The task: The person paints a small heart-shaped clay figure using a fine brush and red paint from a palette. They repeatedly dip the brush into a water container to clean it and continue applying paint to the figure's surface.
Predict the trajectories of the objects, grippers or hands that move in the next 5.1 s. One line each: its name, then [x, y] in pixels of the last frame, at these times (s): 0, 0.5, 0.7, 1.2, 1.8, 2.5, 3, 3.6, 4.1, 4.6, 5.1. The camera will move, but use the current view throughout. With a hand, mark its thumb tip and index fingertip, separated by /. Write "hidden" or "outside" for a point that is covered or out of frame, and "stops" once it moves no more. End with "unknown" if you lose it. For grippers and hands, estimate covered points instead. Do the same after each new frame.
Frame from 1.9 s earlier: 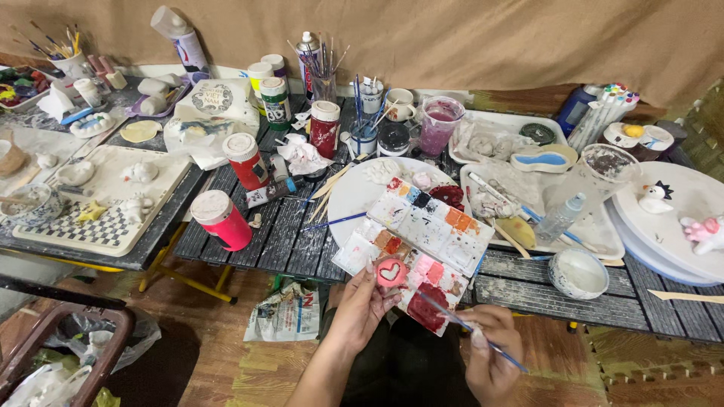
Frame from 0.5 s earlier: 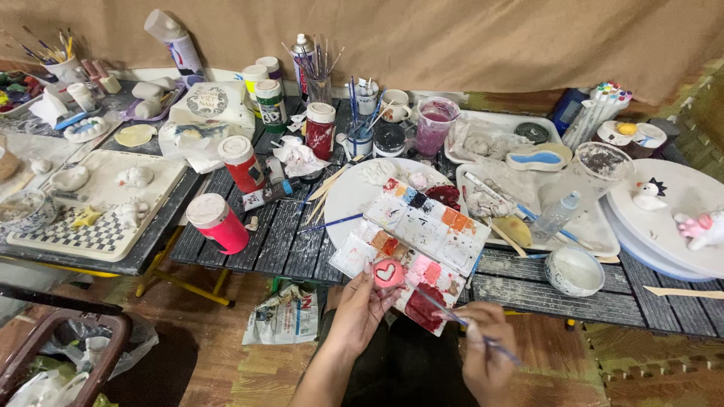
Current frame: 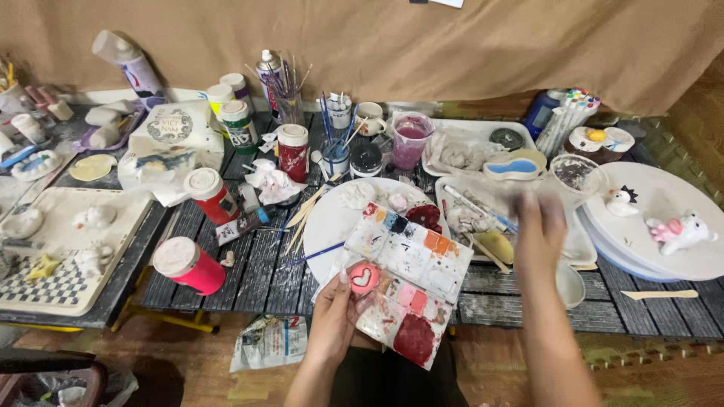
round pink clay figure with heart: [362, 277] [363, 308] [367, 311] [377, 300] [386, 293] [382, 275] [324, 249] [323, 258] [325, 261] [326, 257] [337, 260]
fine blue paintbrush: [442, 227] [433, 160] [438, 160] [439, 155] [430, 149] [458, 147] [540, 206] [478, 195] [471, 187] [514, 192] [520, 304]
left hand: [343, 276]/[364, 266] [344, 303]/[367, 295] [345, 305]/[370, 298] [353, 294]/[381, 288] [364, 289]/[388, 282] [362, 274]/[379, 257] [304, 256]/[321, 235] [303, 263]/[321, 245] [304, 266]/[323, 248] [306, 261]/[326, 244] [316, 262]/[334, 244]
right hand: [526, 199]/[517, 206] [434, 164]/[436, 156] [438, 161]/[445, 156] [441, 149]/[449, 144] [430, 142]/[437, 137] [461, 143]/[468, 140] [552, 200]/[550, 203] [480, 188]/[488, 189] [469, 181]/[477, 182] [516, 186]/[516, 190] [502, 298]/[502, 295]

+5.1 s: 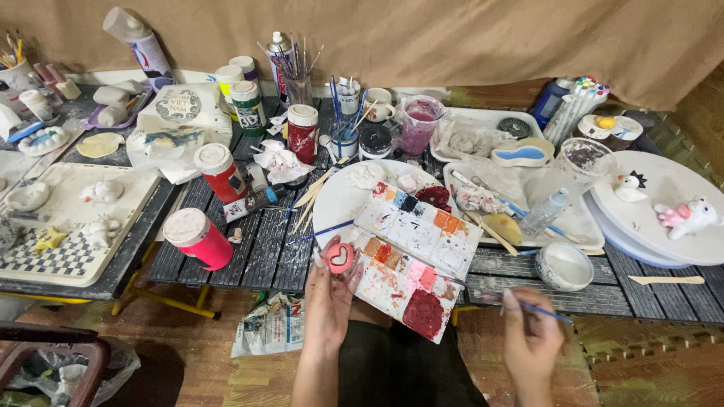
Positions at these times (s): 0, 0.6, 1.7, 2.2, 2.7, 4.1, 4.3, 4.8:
round pink clay figure with heart: [339, 258] [349, 262] [359, 267] [378, 271] [372, 268] [382, 273] [388, 279] [395, 285]
fine blue paintbrush: [525, 305] [508, 296] [514, 300] [521, 310] [484, 302] [508, 339] [479, 340] [477, 339]
left hand: [319, 260]/[337, 241] [329, 263]/[349, 244] [338, 268]/[356, 248] [357, 268]/[377, 252] [351, 266]/[370, 250] [363, 272]/[380, 257] [367, 274]/[390, 261] [372, 278]/[395, 262]
right hand: [507, 298]/[507, 295] [500, 289]/[496, 286] [510, 294]/[505, 290] [514, 303]/[515, 300] [480, 298]/[479, 293] [505, 335]/[507, 329] [488, 343]/[492, 340] [485, 339]/[488, 335]

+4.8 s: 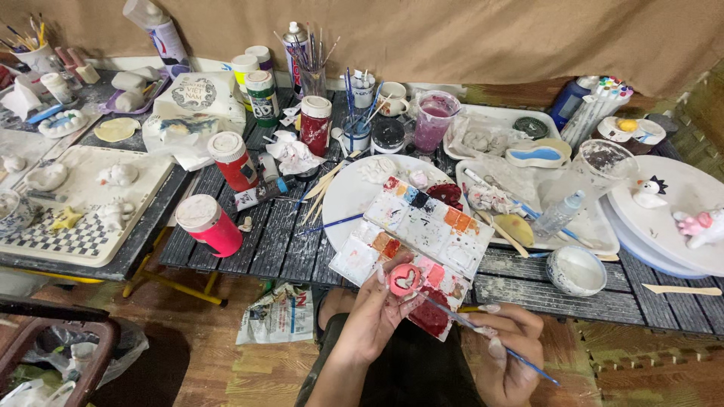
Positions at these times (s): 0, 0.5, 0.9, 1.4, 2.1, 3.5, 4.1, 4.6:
round pink clay figure with heart: [404, 279] [402, 278] [379, 266] [320, 251] [322, 254] stops
fine blue paintbrush: [485, 336] [514, 345] [539, 316] [522, 289] [394, 230] [388, 223] [392, 222] [391, 228]
left hand: [381, 271]/[404, 257] [382, 272]/[403, 258] [360, 261]/[381, 250] [301, 254]/[320, 237] [305, 256]/[322, 239] stops
right hand: [494, 336]/[497, 333] [509, 333]/[511, 327] [535, 308]/[537, 306] [517, 281]/[514, 282] [395, 234]/[395, 228] [393, 224]/[393, 222] [397, 224]/[395, 219] [393, 230]/[394, 229]

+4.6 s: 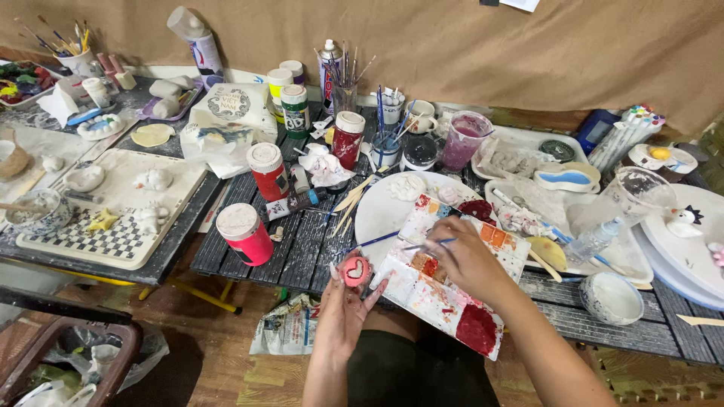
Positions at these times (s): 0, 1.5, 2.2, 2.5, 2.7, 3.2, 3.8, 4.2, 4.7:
round pink clay figure with heart: [355, 270] [414, 291] stops
fine blue paintbrush: [428, 244] [503, 337] [510, 341] [510, 338] [515, 342] [510, 349] [505, 353] stops
left hand: [334, 270]/[357, 256] [390, 285]/[416, 275] [391, 288]/[417, 279] [394, 289]/[419, 281] [393, 288]/[420, 279] [402, 293]/[418, 274] stops
right hand: [430, 246]/[430, 245] [503, 336]/[505, 334] [511, 340]/[514, 339] [517, 339]/[518, 337] [516, 341]/[521, 341] [515, 350]/[524, 348] [504, 351]/[511, 348] [513, 356]/[521, 354] [504, 353]/[517, 355]

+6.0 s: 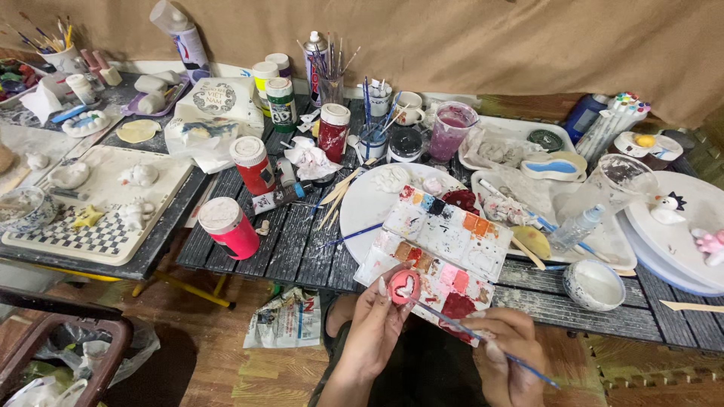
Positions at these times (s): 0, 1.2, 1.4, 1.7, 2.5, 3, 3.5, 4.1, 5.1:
right hand: [489, 343]/[495, 341] [508, 330]/[510, 332] [503, 330]/[507, 335] [502, 330]/[508, 332] [496, 332]/[500, 335] [500, 333]/[503, 338] [505, 341]/[511, 340] [501, 340]/[504, 342] [503, 347]/[510, 346]

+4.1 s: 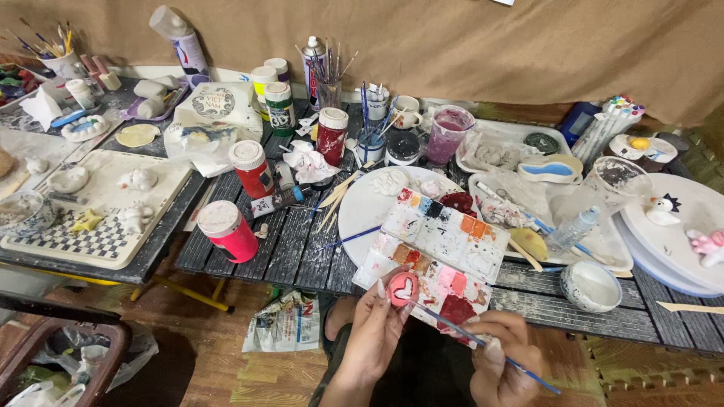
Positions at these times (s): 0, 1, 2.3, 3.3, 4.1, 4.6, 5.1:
round pink clay figure with heart: [403, 288] [403, 288] [405, 289] [404, 289] [397, 277] [384, 258] [402, 252]
fine blue paintbrush: [485, 346] [491, 346] [490, 351] [490, 354] [520, 330] [498, 281] [491, 284]
left hand: [387, 288]/[400, 272] [382, 285]/[400, 272] [386, 287]/[402, 271] [386, 288]/[400, 270] [377, 273]/[400, 267] [364, 257]/[386, 252] [385, 250]/[405, 242]
right hand: [497, 339]/[500, 341] [499, 346]/[505, 345] [494, 348]/[493, 343] [496, 347]/[498, 348] [520, 324]/[521, 323] [507, 280]/[504, 280] [503, 282]/[503, 284]

